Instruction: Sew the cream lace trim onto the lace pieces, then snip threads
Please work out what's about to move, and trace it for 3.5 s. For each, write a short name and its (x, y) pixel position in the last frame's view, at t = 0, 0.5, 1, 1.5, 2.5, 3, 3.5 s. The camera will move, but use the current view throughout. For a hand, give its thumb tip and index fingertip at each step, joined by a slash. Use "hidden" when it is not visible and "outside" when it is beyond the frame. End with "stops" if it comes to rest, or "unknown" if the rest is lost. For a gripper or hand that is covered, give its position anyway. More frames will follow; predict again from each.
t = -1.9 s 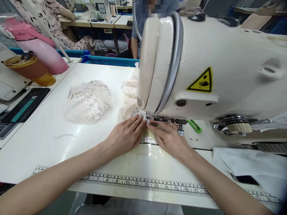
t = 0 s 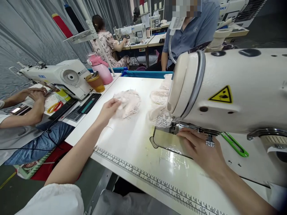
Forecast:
cream lace piece: (123, 106) (166, 148) (167, 152) (164, 146) (163, 140) (167, 134) (169, 132)
left hand: (121, 102)/(120, 107) (176, 170)/(179, 161) (170, 145)/(176, 134) (166, 139)/(173, 130) (153, 167)/(160, 149) (161, 136)/(164, 137) (164, 133)/(169, 136)
right hand: (188, 136)/(179, 135) (192, 140)/(179, 136) (189, 140)/(178, 138) (184, 141)/(173, 137) (190, 141)/(174, 134) (180, 143)/(172, 142) unknown

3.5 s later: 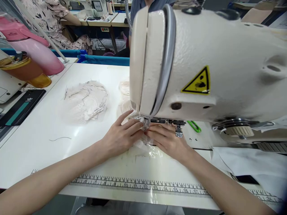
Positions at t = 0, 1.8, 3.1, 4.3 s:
cream lace piece: (141, 128) (138, 127) (135, 119) (133, 115)
left hand: (137, 130)/(142, 131) (138, 135)/(146, 126) (135, 132)/(142, 121) (137, 133)/(142, 122)

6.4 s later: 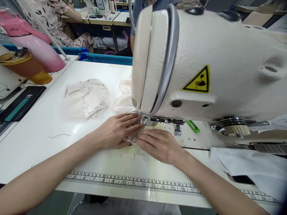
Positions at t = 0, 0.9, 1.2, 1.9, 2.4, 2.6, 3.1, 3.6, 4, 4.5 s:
cream lace piece: (132, 115) (132, 114) (131, 113) (128, 110) (128, 108) (126, 107) stops
left hand: (132, 137)/(144, 125) (134, 137)/(145, 124) (136, 139)/(145, 124) (138, 135)/(145, 129) (137, 128)/(139, 127) (138, 127)/(139, 125) (137, 127)/(143, 121) (137, 129)/(144, 122) stops
right hand: (143, 139)/(140, 142) (149, 136)/(144, 140) (151, 134)/(147, 136) (150, 133)/(146, 134) (149, 132)/(144, 134) (149, 131)/(144, 133) (151, 129)/(145, 127) (152, 126)/(146, 123) (155, 123)/(148, 121) (150, 129)/(147, 124)

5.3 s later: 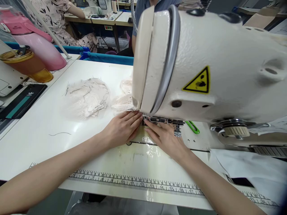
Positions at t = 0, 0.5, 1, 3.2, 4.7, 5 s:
cream lace piece: hidden (86, 98) (87, 96) (133, 175) (137, 146) (137, 147)
left hand: (140, 128)/(143, 120) (139, 127)/(143, 120) (100, 105)/(100, 104) (140, 128)/(142, 130) (145, 138)/(148, 125) (145, 138)/(148, 125)

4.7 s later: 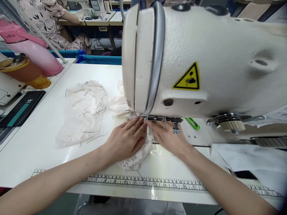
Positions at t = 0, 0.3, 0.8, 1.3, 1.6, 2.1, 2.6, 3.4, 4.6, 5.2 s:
cream lace piece: (137, 146) (137, 147) (132, 136) (138, 135) (138, 132) (136, 129) (136, 126) (135, 125) stops
left hand: (144, 137)/(147, 124) (145, 137)/(147, 124) (136, 177)/(137, 171) (140, 151)/(137, 140) (140, 138)/(140, 144) (140, 141)/(142, 139) (141, 141)/(143, 137) (140, 139)/(144, 135) (136, 132)/(141, 122) (138, 133)/(144, 124)
right hand: (151, 125)/(145, 123) (151, 127)/(145, 121) (160, 135)/(151, 140) (150, 142)/(149, 142) (151, 141)/(147, 140) (149, 139)/(145, 140) (151, 138)/(147, 138) (151, 135)/(146, 136) (147, 133)/(142, 134) (151, 130)/(145, 128)

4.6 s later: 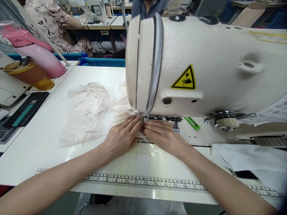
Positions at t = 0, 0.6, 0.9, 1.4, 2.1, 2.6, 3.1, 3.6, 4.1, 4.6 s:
cream lace piece: (135, 124) (136, 123) (135, 121) (136, 121) (135, 120) stops
left hand: (137, 132)/(142, 122) (139, 133)/(145, 124) (140, 132)/(146, 123) (139, 132)/(145, 127) (136, 132)/(144, 124) (130, 133)/(142, 123) (138, 133)/(142, 122) (140, 134)/(144, 122) (141, 134)/(146, 124) (137, 132)/(143, 124)
right hand: (148, 132)/(143, 134) (152, 130)/(146, 128) (151, 126)/(146, 127) (151, 127)/(147, 126) (149, 131)/(142, 134) (149, 131)/(141, 133) (150, 131)/(144, 131) (151, 129)/(146, 129) (152, 126)/(148, 125) (152, 129)/(144, 128)

